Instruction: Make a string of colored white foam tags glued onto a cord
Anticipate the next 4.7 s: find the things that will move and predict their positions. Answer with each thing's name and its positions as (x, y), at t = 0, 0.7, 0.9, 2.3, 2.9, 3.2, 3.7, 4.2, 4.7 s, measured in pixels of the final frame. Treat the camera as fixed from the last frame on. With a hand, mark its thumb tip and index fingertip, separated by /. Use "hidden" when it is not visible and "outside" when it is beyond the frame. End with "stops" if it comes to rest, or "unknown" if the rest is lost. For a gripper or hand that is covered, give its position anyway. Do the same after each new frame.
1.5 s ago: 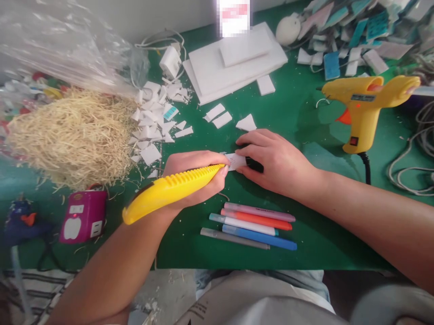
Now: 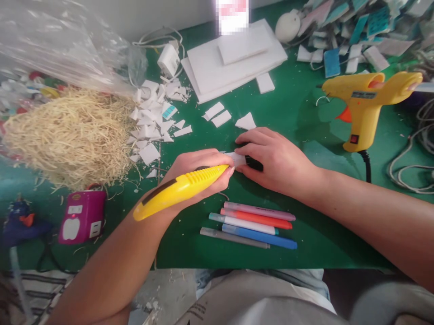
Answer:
yellow utility knife: (182, 190) (170, 185) (171, 184) (174, 192) (180, 190) (169, 189) (181, 185) (190, 193) (178, 193)
left hand: (228, 165)/(230, 171) (223, 163)/(228, 169) (223, 162)/(227, 169) (224, 165)/(229, 168) (228, 166)/(231, 171) (222, 164)/(226, 170) (229, 161)/(231, 158) (232, 163)/(237, 163) (225, 166)/(227, 170)

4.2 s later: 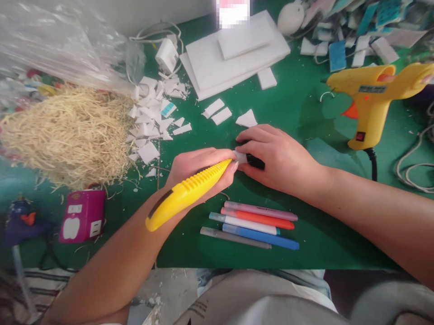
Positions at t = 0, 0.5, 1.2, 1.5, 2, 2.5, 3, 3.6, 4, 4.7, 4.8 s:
yellow utility knife: (189, 192) (177, 193) (218, 189) (232, 188) (247, 183) (247, 183) (247, 183) (246, 181) (244, 179) (202, 147) (190, 156)
notched white foam tag: (239, 159) (237, 159) (240, 147) (246, 141) (239, 153) (242, 156) (252, 134) (254, 125) (251, 126) (246, 134) (248, 144)
small white foam offcut: hidden hidden hidden hidden hidden (229, 152) (210, 141) hidden hidden hidden hidden
left hand: (232, 162)/(238, 162) (225, 165)/(227, 169) unknown
right hand: (240, 162)/(236, 161) (241, 162)/(235, 160) (247, 151)/(237, 142) (249, 142)/(239, 135) (245, 152)/(227, 144) (242, 155)/(230, 142) (250, 134)/(241, 129) (260, 131)/(248, 107) (258, 131)/(249, 115) (259, 137)/(249, 134) (260, 140)/(250, 145)

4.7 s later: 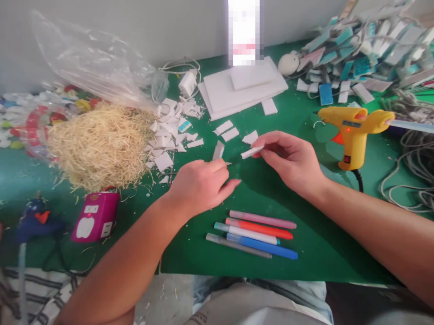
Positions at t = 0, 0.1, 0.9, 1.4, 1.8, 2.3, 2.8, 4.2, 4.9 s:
yellow utility knife: (215, 160) (205, 167) (196, 166) (209, 188) (204, 180) (202, 167) (209, 165) (206, 136) (277, 150)
notched white foam tag: (252, 152) (253, 160) (247, 166) (247, 166) (246, 166) (246, 168) (246, 168) (246, 167) (250, 169)
left hand: (236, 181)/(218, 187) (229, 173)/(212, 181) (233, 173)/(240, 164) (218, 169)/(211, 162) (218, 173)/(211, 167) (207, 180)/(215, 165) (199, 176)/(199, 170) (207, 159)/(213, 140) (243, 173)/(249, 165)
right hand: (263, 154)/(255, 152) (263, 157)/(256, 161) (266, 144)/(255, 139) (264, 148)/(260, 118) (257, 159)/(244, 162) (251, 172)/(236, 164) (249, 171)/(236, 165) (250, 167)/(239, 159) (284, 117)/(272, 142)

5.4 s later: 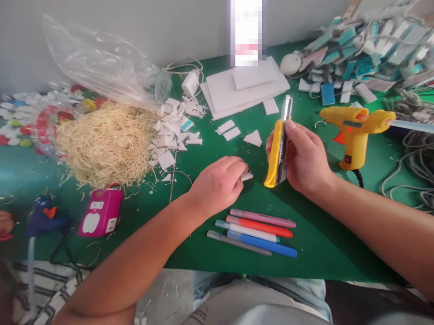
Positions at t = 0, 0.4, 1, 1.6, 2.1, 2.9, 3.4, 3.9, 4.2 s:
notched white foam tag: (247, 176) (251, 177) (254, 174) (255, 180) (244, 183) (231, 167) (194, 161) (235, 154) (211, 146)
left hand: (233, 171)/(247, 170) (240, 182)/(249, 174) (242, 171)/(252, 168) (252, 181)/(251, 174) (248, 189)/(250, 183) (226, 169)/(228, 163) (198, 164)/(197, 161) (230, 152)/(235, 148) (207, 145)/(211, 137)
right hand: (286, 112)/(275, 138) (281, 115)/(274, 139) (284, 111)/(273, 140) (286, 110)/(276, 136) (287, 108)/(275, 137) (278, 116)/(274, 137) stops

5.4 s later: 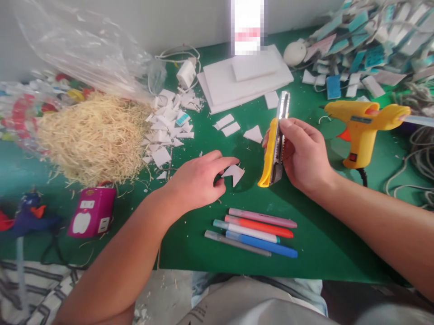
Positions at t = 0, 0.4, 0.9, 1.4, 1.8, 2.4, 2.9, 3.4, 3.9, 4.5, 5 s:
yellow utility knife: (275, 144) (266, 141) (218, 117) (191, 148) (200, 150) stops
pink marker: (262, 218) (262, 218) (262, 218) (259, 217) (260, 220) (251, 181) (247, 178) (270, 141) (292, 116) (387, 115) (384, 122)
translucent marker cap: hidden hidden hidden hidden hidden (236, 182) (235, 179) (214, 153) (219, 156) hidden hidden
left hand: (215, 178)/(236, 163) (253, 177)/(247, 148) (211, 144)/(215, 140) (182, 160)/(179, 151) (208, 161)/(202, 170) (246, 182)/(245, 182) (241, 178)/(244, 177) (216, 152)/(217, 154) (216, 157)/(214, 165) (222, 178)/(235, 166) (224, 180)/(232, 167)
right hand: (276, 116)/(276, 136) (266, 126)/(269, 140) (256, 142)/(255, 142) (249, 209)/(257, 209) (256, 214)/(268, 216) (254, 180)/(254, 183) (243, 181)/(251, 179) (263, 149)/(259, 142) (279, 128)/(273, 92) (313, 105)/(330, 83) (300, 110)/(280, 127)

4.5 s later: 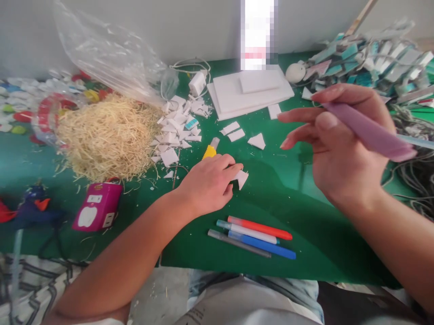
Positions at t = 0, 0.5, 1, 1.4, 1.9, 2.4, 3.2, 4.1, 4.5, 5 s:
pink marker: (366, 130) (363, 135) (303, 164) (290, 166) (287, 169) (288, 171) (309, 149) (286, 168) stops
left hand: (227, 179)/(239, 169) (228, 182)/(236, 170) (240, 182)/(239, 171) stops
right hand: (312, 119)/(325, 103) (302, 122)/(285, 135) (272, 165)/(272, 163) (266, 166)/(267, 168) (264, 170)/(264, 172) (265, 173)/(265, 176) (295, 141)/(292, 147) (267, 161)/(271, 168) (270, 161)/(272, 174) (269, 160)/(272, 175)

